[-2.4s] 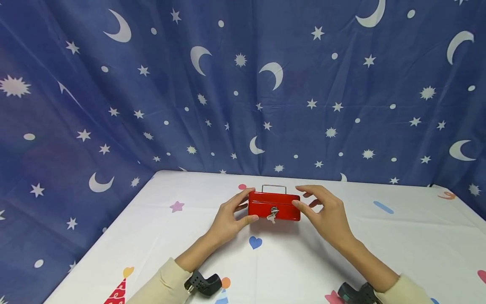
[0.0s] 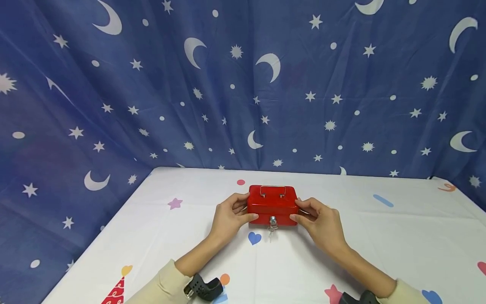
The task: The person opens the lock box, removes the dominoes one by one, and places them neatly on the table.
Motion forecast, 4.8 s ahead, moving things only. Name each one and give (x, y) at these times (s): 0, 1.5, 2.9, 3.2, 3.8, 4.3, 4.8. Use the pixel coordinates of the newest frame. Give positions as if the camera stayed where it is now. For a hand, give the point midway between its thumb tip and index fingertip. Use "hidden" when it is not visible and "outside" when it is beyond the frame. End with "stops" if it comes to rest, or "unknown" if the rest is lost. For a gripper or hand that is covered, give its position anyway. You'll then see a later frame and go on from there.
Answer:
right hand: (293, 213) (292, 208) (294, 206) (294, 207) (296, 208) (297, 205) (298, 203)

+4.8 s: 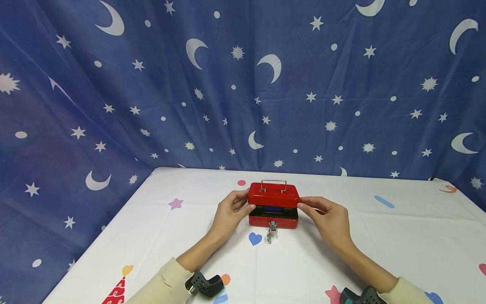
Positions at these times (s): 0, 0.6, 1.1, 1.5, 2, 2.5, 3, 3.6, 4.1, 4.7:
red metal lock box: (273, 206) (274, 206) (274, 205) (273, 204) (274, 202) (273, 201) (274, 200) stops
left hand: (251, 200) (251, 195) (247, 191) (248, 188) (249, 187) (249, 184) (249, 180) (249, 176) (249, 174) (250, 180)
right hand: (299, 203) (301, 200) (300, 197) (300, 195) (298, 192) (298, 188) (297, 185) (296, 180) stops

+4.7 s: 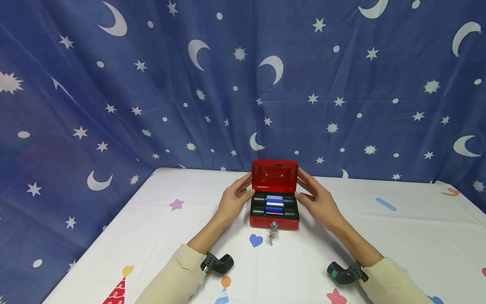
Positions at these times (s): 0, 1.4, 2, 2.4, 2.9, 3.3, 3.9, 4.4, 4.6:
left hand: (252, 181) (255, 194) stops
right hand: (297, 181) (295, 188) (299, 184) (283, 192) (274, 198) stops

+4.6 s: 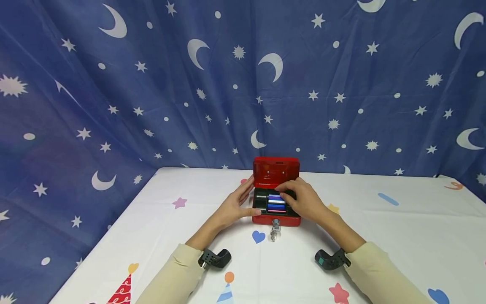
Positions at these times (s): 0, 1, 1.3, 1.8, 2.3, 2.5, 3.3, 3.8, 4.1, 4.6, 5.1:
light blue domino: (276, 195) (276, 196) (276, 194) (279, 190) (287, 183) (295, 181) (318, 178) (319, 190) stops
right hand: (277, 193) (277, 196) (277, 192) (280, 187) (289, 181) (296, 179) (318, 177) (320, 187) (320, 190) stops

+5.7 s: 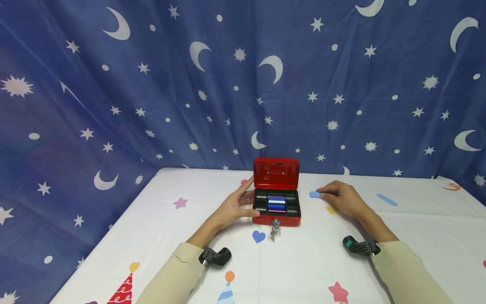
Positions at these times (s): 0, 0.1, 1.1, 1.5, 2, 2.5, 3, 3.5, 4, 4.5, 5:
right hand: (319, 193) (319, 194) (320, 192) (322, 183) (317, 172) (300, 175) (288, 185) (280, 194) (276, 196) stops

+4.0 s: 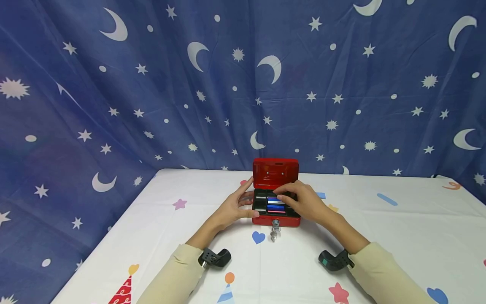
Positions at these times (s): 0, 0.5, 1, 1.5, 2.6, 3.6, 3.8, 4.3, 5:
purple domino: (275, 198) (275, 198) (275, 198) (275, 198) (275, 197) (277, 194) (277, 194) (282, 187) (297, 179)
right hand: (275, 196) (274, 199) (275, 200) (275, 199) (275, 197) (276, 193) (277, 192) (283, 187) (298, 178)

